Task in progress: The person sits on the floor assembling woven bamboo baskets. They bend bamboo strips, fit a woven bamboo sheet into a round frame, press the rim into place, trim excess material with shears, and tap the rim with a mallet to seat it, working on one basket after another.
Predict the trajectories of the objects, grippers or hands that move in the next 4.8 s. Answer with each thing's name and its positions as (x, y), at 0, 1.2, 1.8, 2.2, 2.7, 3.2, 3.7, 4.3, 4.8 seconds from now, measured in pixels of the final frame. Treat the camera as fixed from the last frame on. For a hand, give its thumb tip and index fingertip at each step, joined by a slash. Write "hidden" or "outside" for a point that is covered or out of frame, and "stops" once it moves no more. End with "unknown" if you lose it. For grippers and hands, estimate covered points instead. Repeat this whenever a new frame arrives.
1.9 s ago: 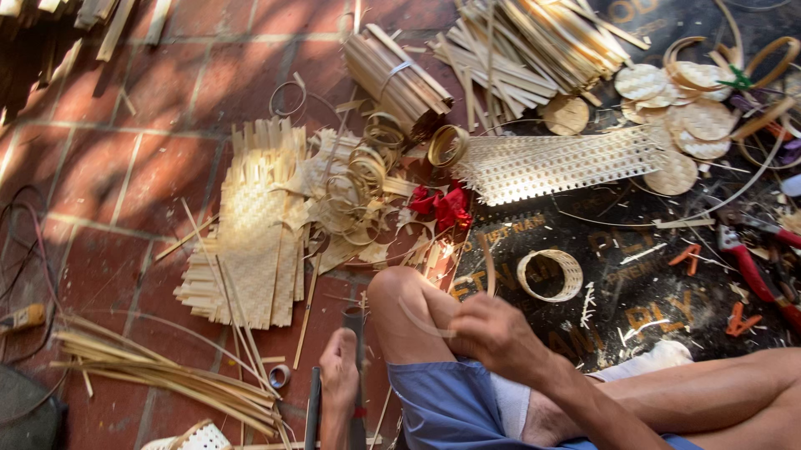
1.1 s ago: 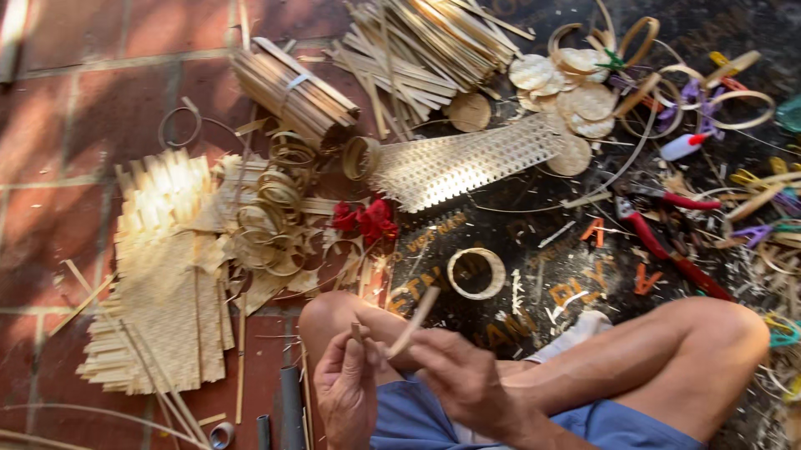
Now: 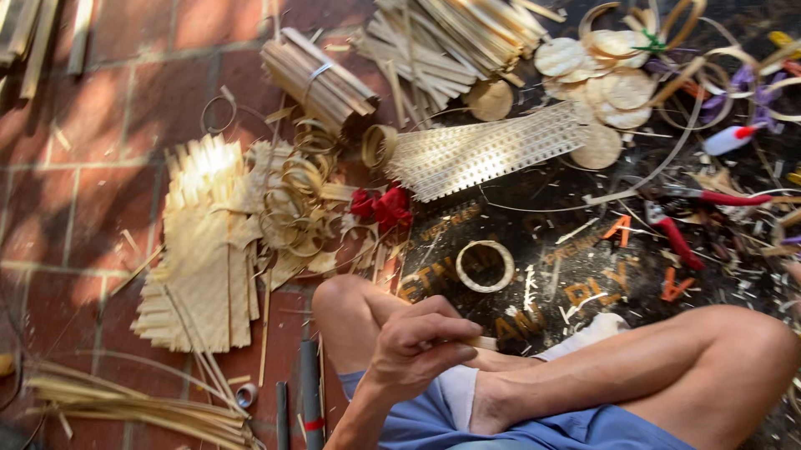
thin bamboo strip: (482, 342) (497, 427) outside outside outside (525, 439) (546, 391) (451, 197) (512, 135)
thin curved bamboo strip: hidden hidden hidden outside outside (545, 440) (577, 387) (456, 197) (514, 136)
knife with dark red handle: hidden outside outside hidden hidden hidden (513, 316) (598, 206) (700, 264)
left hand: (468, 353)/(472, 333) (489, 430)/(500, 407) outside/(514, 440) (503, 413)/(507, 394) (518, 401)/(508, 375) (515, 376)/(506, 344) (505, 327)/(500, 303) (467, 203)/(470, 213) (518, 157)/(518, 167)
right hand: (663, 306)/(665, 283) outside/(545, 419) outside/(542, 442) outside/(539, 430) (559, 435)/(535, 419) (553, 427)/(556, 374) (555, 397)/(547, 346) (586, 216)/(600, 179) (629, 241)/(630, 208)

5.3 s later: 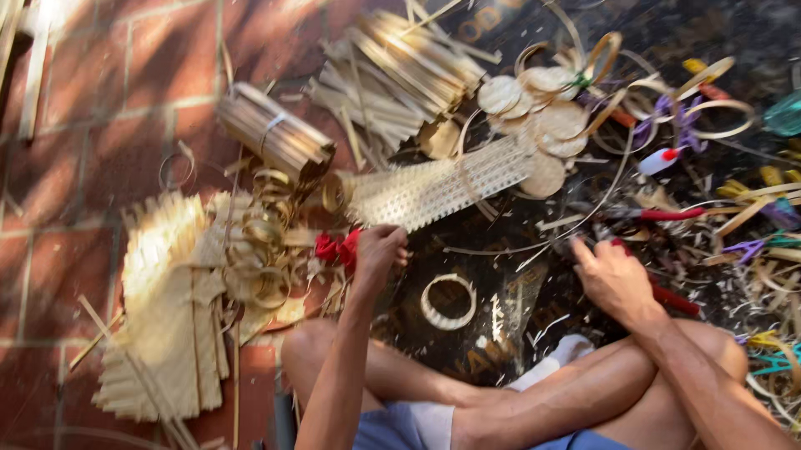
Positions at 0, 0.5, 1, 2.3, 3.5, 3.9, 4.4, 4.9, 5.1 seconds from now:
thin bamboo strip: (461, 165) (461, 165) (465, 169) (472, 388) (419, 358) (361, 354) (345, 365) (354, 347) (379, 358)
red-handled pruning shears: (616, 224) (616, 224) (616, 224) (616, 224) (668, 244) (569, 376) (492, 405) (552, 287) (549, 289)
left hand: (404, 230)/(409, 229) (438, 298)/(438, 293) (426, 315)/(427, 310) (380, 376)/(396, 376) (436, 353)/(441, 351) (437, 356)/(437, 354) (426, 365)/(421, 360) (331, 384)/(339, 375) (289, 394)/(307, 384)
right hand: (579, 270)/(577, 239) (483, 294)/(484, 293) (492, 199)/(495, 197) (585, 334)/(566, 342) (634, 274)/(654, 228) (564, 386)/(556, 334) (498, 405)/(486, 355) (551, 295)/(561, 270) (530, 316)/(537, 285)

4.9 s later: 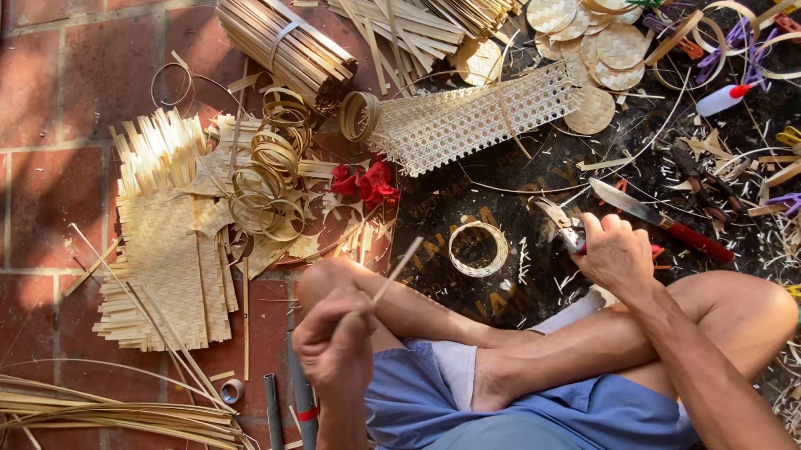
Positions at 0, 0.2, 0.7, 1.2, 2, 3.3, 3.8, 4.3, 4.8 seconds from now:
thin bamboo strip: (390, 278) (418, 291) (596, 296) (580, 316) (495, 287) (368, 309) (381, 312) (386, 320) (398, 315)
dark-handled pliers: (701, 181) (701, 181) (701, 181) (701, 181) (701, 181) (701, 181) (717, 173) (493, 337) (492, 364)
left hand: (358, 317)/(366, 308) (315, 325)/(334, 316) (453, 259)/(434, 251) (486, 259)/(499, 248) (469, 352)/(472, 339) (391, 338)/(395, 323) (429, 321)/(436, 311) (458, 332)/(459, 327) (459, 351)/(452, 353)
right hand: (570, 244)/(585, 218) (549, 263)/(560, 232) (688, 296)/(676, 286) (732, 330)/(710, 329) (549, 344)/(535, 328) (593, 221)/(608, 207) (689, 172)/(699, 176) (514, 360)/(519, 343) (514, 394)/(517, 397)

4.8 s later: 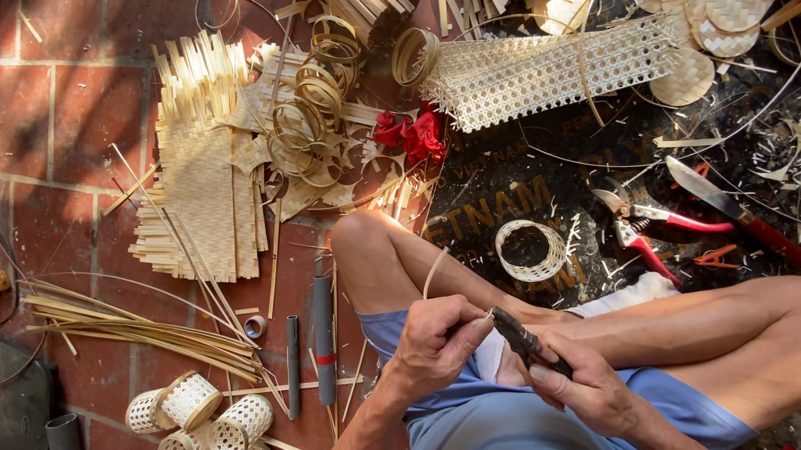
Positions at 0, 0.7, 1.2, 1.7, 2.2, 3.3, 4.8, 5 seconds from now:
thin bamboo strip: (429, 278) (469, 295) (397, 270) (426, 267) (430, 257) (521, 248) (509, 225) (507, 225)
woven bamboo basket cylinder: (531, 250) (531, 250) (531, 250) (531, 250) (531, 250) (531, 250) (516, 246) (515, 246)
dark-handled pliers: (526, 341) (565, 300) (528, 316) (523, 338) (703, 199) (756, 158) stops
left hand: (489, 323)/(480, 324) (355, 270)/(371, 272) (480, 306)/(482, 302) (488, 323)/(481, 322) (416, 267)/(422, 253) (507, 315)/(513, 310) (495, 269)/(496, 271) (493, 268)/(493, 272)
right hand: (535, 372)/(536, 376) (565, 325)/(551, 315) (535, 340)/(550, 318) (526, 365)/(530, 360) (665, 187)/(665, 183) (560, 310)/(558, 307) (531, 299)/(531, 295) (531, 298)/(529, 295)

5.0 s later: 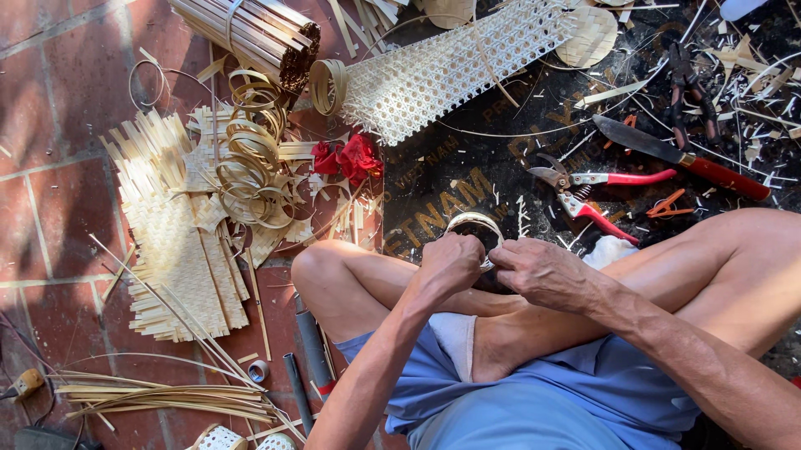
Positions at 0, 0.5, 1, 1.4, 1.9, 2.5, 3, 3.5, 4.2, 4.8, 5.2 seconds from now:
thin bamboo strip: (474, 216) (471, 218) (475, 217) (475, 218) (475, 217) (493, 241) (505, 263) (502, 261) (499, 256) (475, 227) (471, 220)
left hand: (474, 261)/(476, 264) (473, 268)/(472, 265) (472, 279)/(474, 275) (469, 280)/(472, 273) (470, 277)/(465, 277) (480, 302)/(473, 297) (484, 320)/(473, 313) (482, 319)/(472, 312) (481, 311)/(482, 297) (475, 284)/(488, 278) (474, 276)/(489, 271)
right hand: (509, 284)/(508, 281) (509, 281)/(510, 279) (513, 284)/(516, 280) (506, 284)/(502, 274) (479, 267)/(479, 261) (528, 290)/(526, 286) (542, 315)/(532, 309) (533, 313)/(524, 308) (529, 308)/(521, 306) (489, 244)/(506, 238) (476, 226)/(494, 227)

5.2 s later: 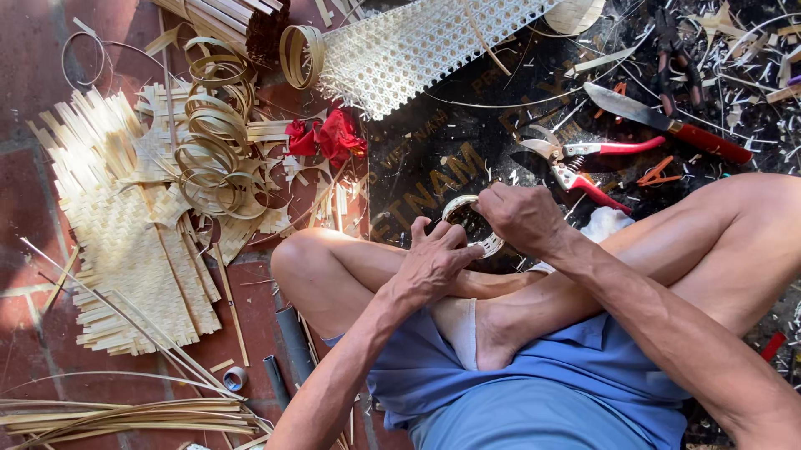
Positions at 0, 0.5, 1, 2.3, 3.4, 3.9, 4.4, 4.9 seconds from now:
thin bamboo strip: (461, 201) (473, 212) (482, 246) (480, 243) (466, 200) (468, 184) (473, 180) (480, 199)
woven bamboo basket cylinder: (472, 228) (478, 233) (482, 251) (481, 255) (475, 228) (479, 218) (482, 217) (492, 233)
left hand: (465, 260)/(480, 254) (474, 271)/(487, 264) (475, 291)/(477, 282) (443, 302)/(457, 277) (450, 212)/(452, 199) (455, 190)/(460, 189) (459, 180)/(460, 188) (473, 207)/(472, 206)
right hand: (467, 206)/(486, 206) (512, 267)/(499, 254) (520, 287)/(505, 274) (507, 293)/(496, 283) (476, 202)/(476, 196) (474, 183)/(490, 182) (479, 193)/(495, 173) (482, 207)/(491, 198)

